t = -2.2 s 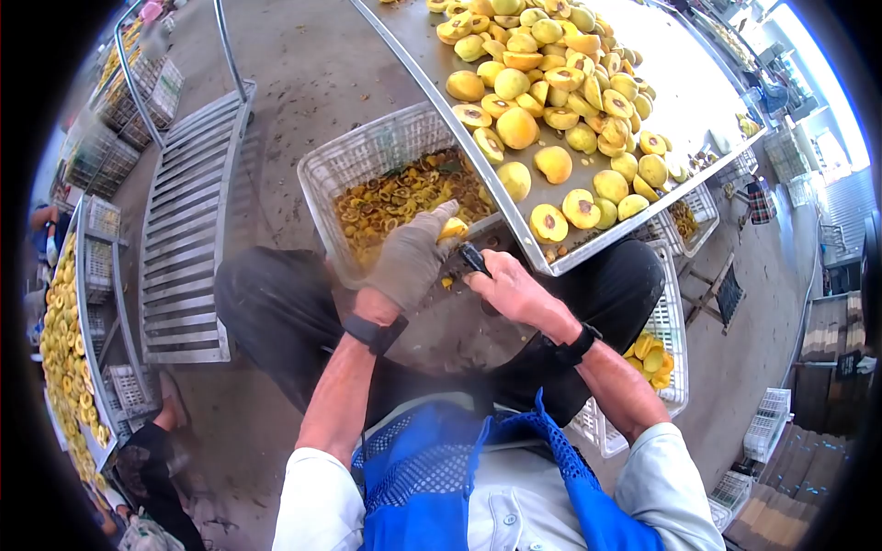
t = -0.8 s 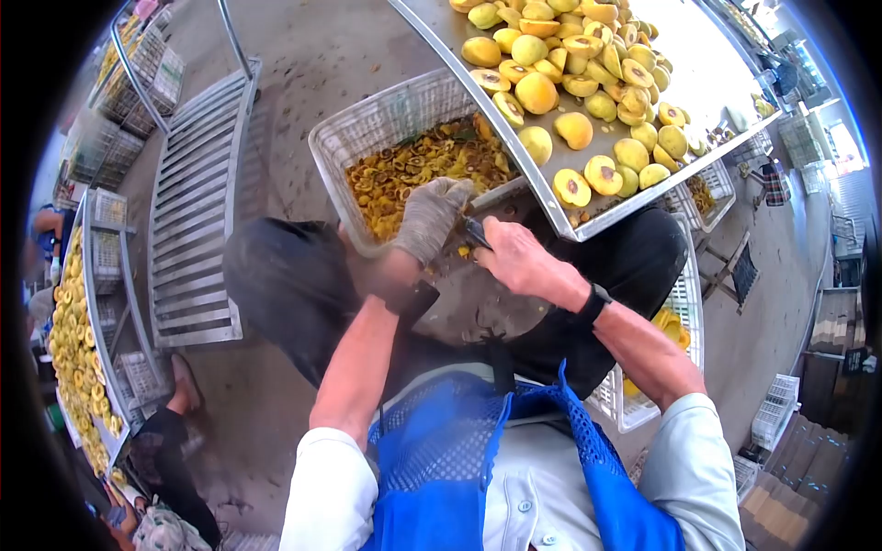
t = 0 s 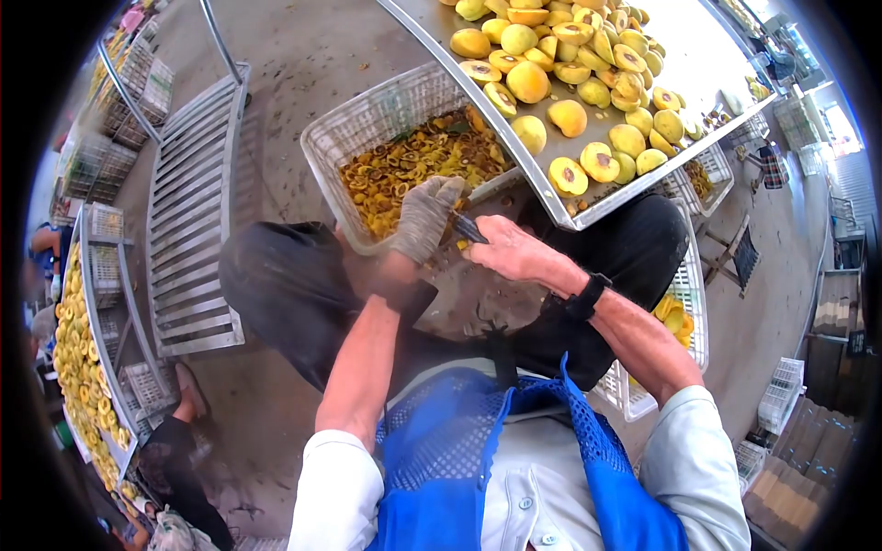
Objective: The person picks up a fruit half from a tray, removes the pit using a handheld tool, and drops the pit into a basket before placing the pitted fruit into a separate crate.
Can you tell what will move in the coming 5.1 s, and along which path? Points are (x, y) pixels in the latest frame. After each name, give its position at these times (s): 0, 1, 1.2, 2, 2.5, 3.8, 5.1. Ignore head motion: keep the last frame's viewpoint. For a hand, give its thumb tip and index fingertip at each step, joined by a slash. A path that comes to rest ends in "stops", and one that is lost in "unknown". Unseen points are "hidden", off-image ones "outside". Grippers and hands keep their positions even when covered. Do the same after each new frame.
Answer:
black-handled pitting knife: (467, 227) (446, 201) (444, 201) (469, 199) hidden (481, 181) (475, 207)
yellow peach half: (452, 207) (434, 193) (430, 195) (433, 160) (727, 283) hidden hidden
yellow peach half: (566, 117) (566, 117) (566, 117) (566, 117) (580, 113) (441, 162) (460, 186)
left hand: (456, 179)/(464, 191) (416, 156)/(443, 162) (411, 160)/(436, 165) (412, 129)/(444, 125) (620, 125)/(622, 91) (410, 121)/(448, 121) (458, 150)/(474, 159)
right hand: (468, 247)/(484, 238) (444, 217)/(464, 219) (446, 212)/(468, 218) (454, 206)/(463, 214) (455, 225)/(460, 230) (471, 196)/(490, 196) (483, 227)/(499, 219)

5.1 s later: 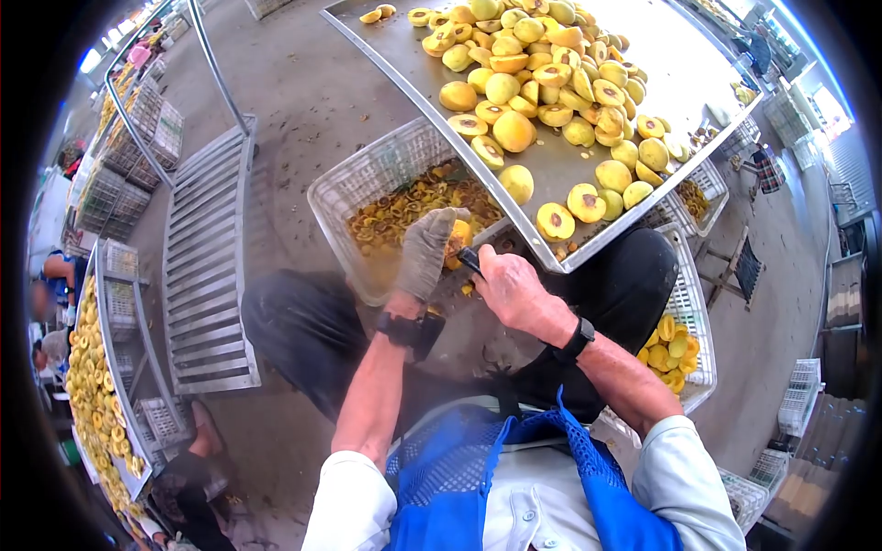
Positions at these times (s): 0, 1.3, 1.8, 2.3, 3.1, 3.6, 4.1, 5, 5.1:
black-handled pitting knife: (469, 259) (464, 270) (449, 260) (454, 227) (465, 258) (469, 257) (489, 238) (476, 242) (475, 244)
yellow peach half: (456, 237) (457, 248) (441, 240) (410, 234) (710, 263) hidden hidden hidden hidden
yellow peach half: (513, 131) (513, 131) (513, 131) (513, 131) (513, 131) (521, 138) (468, 162) (453, 224) (454, 225)
left hand: (448, 207)/(465, 214) (440, 216)/(464, 224) (410, 208)/(433, 220) (374, 212)/(403, 208) (664, 204)/(658, 167) (532, 154)/(529, 119) (458, 133)/(481, 129) (435, 195)/(451, 184) (438, 196)/(453, 185)
right hand: (477, 277)/(491, 269) (457, 288)/(480, 289) (441, 273)/(464, 277) (445, 236)/(462, 244) (454, 265)/(463, 280) (457, 264)/(467, 276) (474, 247)/(475, 257) (474, 257)/(485, 250) (472, 260)/(483, 252)

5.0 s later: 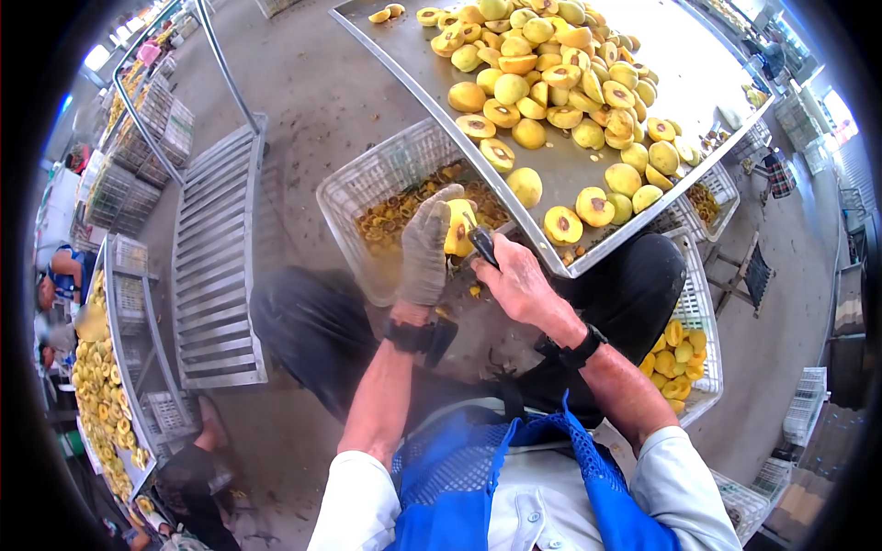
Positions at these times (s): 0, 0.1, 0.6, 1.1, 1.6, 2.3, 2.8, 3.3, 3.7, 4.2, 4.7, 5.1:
black-handled pitting knife: (482, 245) (481, 247) (483, 270) (480, 277) (469, 276) (463, 275) (458, 275) (460, 272) (472, 257) (479, 260) (474, 274) hidden
yellow peach half: (459, 227) (460, 228) (469, 254) (468, 258) (458, 257) (454, 252) (450, 252) (450, 256) (450, 254) (443, 234) (735, 355) hidden
left hand: (440, 199)/(458, 187) (444, 199)/(459, 188) (463, 217)/(482, 218) (468, 228)/(479, 225) (446, 223)/(468, 223) (435, 222)/(453, 222) (429, 224)/(440, 228) (427, 229)/(442, 236) (422, 229)/(440, 234) (416, 213)/(435, 206) (635, 214)/(645, 202) (507, 86)/(485, 67)
right hand: (480, 261)/(491, 253) (478, 263)/(489, 256) (490, 290)/(504, 281) (474, 301)/(494, 303) (465, 295)/(484, 297) (457, 294)/(467, 295) (463, 291)/(473, 281) (457, 290)/(467, 281) (478, 271)/(487, 262) (477, 270)/(491, 269) (470, 288)/(483, 282) (468, 285)/(478, 281)

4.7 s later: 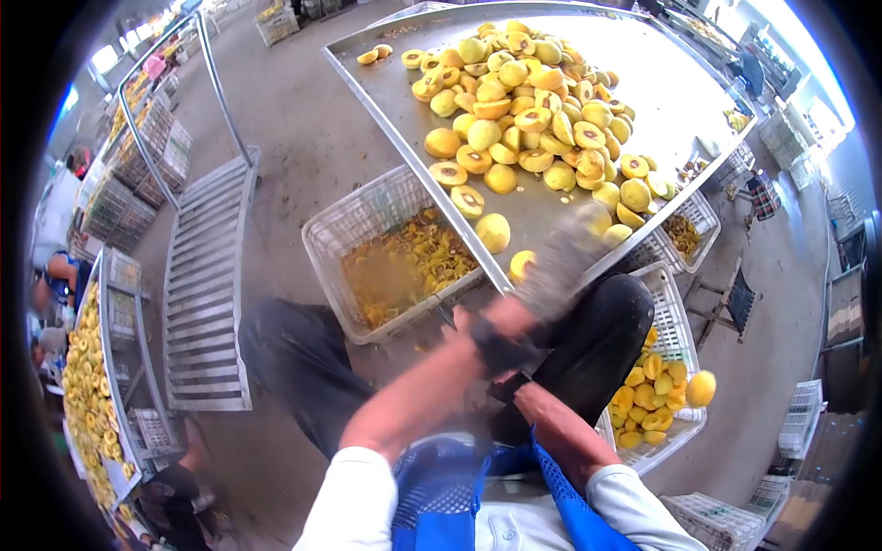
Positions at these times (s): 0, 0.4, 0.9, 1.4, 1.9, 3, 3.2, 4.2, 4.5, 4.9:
black-handled pitting knife: (446, 315) hidden hidden hidden hidden (466, 274) (466, 274) (459, 288) (452, 286) (441, 286)
yellow peach half: (448, 174) (448, 174) (448, 174) (475, 193) (504, 214) (439, 248) (442, 252) (446, 266) (439, 265) (425, 262)
yellow peach half: (474, 160) (474, 160) (503, 204) (518, 224) (518, 224) (469, 203) stops
orange-yellow peach half: (442, 142) (443, 138) hidden hidden hidden (498, 194) stops
greenish-yellow peach half: (484, 134) (484, 134) (517, 178) (536, 204) (541, 217) stops
left hand: (595, 257)/(605, 244) (477, 133)/(459, 113) (523, 187)/(514, 164) (522, 220)/(524, 184) (522, 221)/(523, 198) (445, 246)/(441, 221) (444, 248)/(431, 226) (449, 266)/(441, 240) (441, 267)/(432, 239) (427, 265)/(415, 239)
right hand: (443, 329)/(456, 322) (439, 326)/(449, 322) (430, 330)/(438, 324) (441, 330)/(445, 323) (441, 330)/(447, 325) (454, 285)/(470, 289) (453, 285)/(470, 288) (459, 305)/(471, 304) (449, 302)/(459, 313) (440, 301)/(458, 298)

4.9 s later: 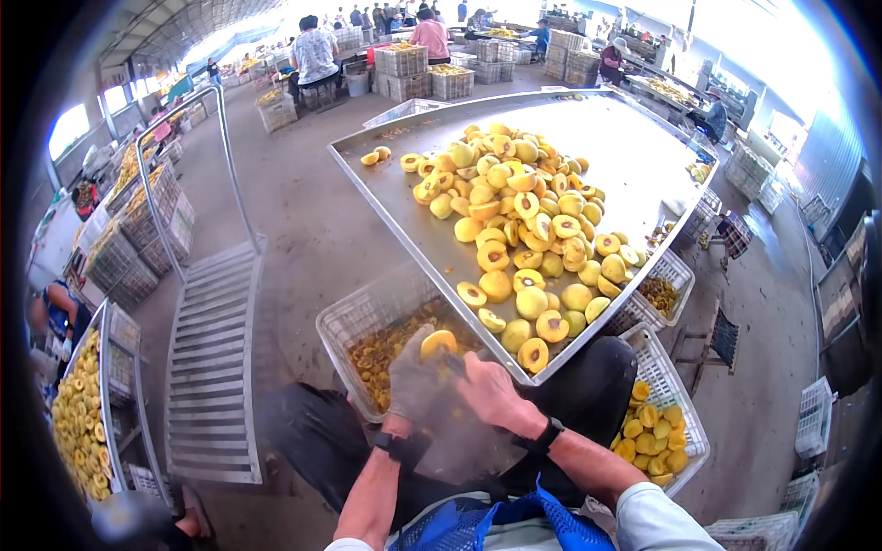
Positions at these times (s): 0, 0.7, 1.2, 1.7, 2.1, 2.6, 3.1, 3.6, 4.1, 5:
black-handled pitting knife: (455, 364) (441, 376) (427, 379) (428, 371) (431, 367) (436, 364) (438, 366) (438, 367) (437, 366) (446, 384)
yellow peach half: (438, 346) (430, 360) (415, 364) (422, 357) (425, 353) (429, 354) (432, 357) (433, 360) (430, 360) (603, 319)
left hand: (442, 347)/(430, 326) (430, 364)/(426, 339) (415, 362)/(414, 344) (415, 351)/(417, 343) (417, 346)/(419, 341) (421, 347)/(423, 344) (421, 347)/(425, 345) (423, 350)/(427, 347) (416, 349)/(425, 347) (577, 314)/(572, 288)
right hand: (455, 376)/(469, 373) (441, 391)/(451, 388) (422, 393)/(440, 394) (421, 382)/(434, 387) (420, 376)/(431, 381) (430, 376)/(438, 380) (432, 377)/(447, 383) (436, 376)/(453, 385) (436, 374)/(453, 383) (441, 391)/(448, 393)

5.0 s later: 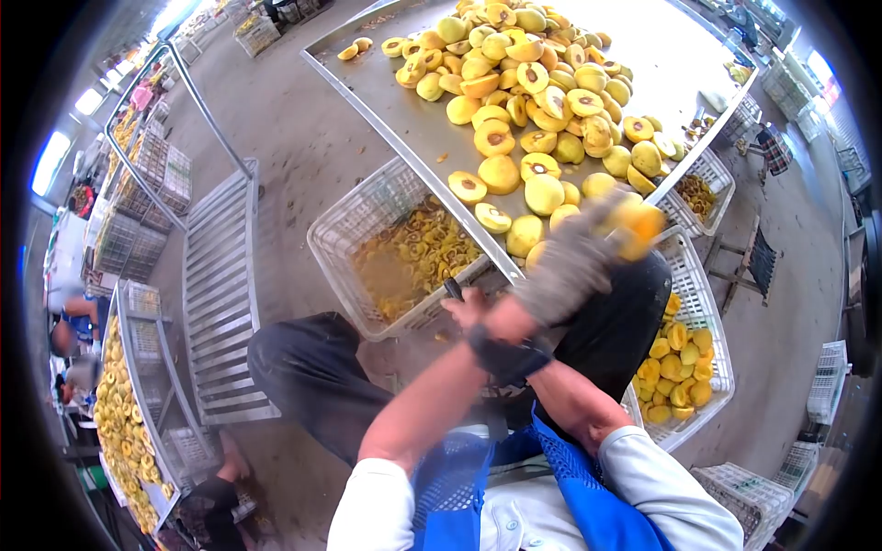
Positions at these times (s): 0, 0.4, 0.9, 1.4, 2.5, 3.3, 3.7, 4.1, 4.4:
black-handled pitting knife: (453, 289) (447, 296) (451, 286) (454, 292) (447, 264) (451, 263) (447, 259) (445, 259) (446, 270)
pale yellow peach half: (492, 218) (492, 218) (492, 218) (504, 229) (413, 236) (425, 245) (426, 239) (426, 239) (426, 248)
yellow peach half: (467, 186) (468, 187) (484, 195) hidden (466, 194) stops
left hand: (599, 221)/(593, 183) (470, 191)/(455, 157) (469, 182)/(474, 164) (500, 216)/(505, 206) (409, 240)/(400, 217) (425, 250)/(404, 229) (425, 244)/(402, 228) (423, 242)/(401, 228) (424, 250)/(403, 231)
right hand: (447, 299)/(456, 298) (440, 304)/(451, 307) (439, 295)/(449, 298) (440, 299)/(451, 296) (438, 276)/(457, 274) (450, 278)/(461, 273) (437, 275)/(451, 268) (438, 271)/(449, 266) (445, 284)/(456, 276)

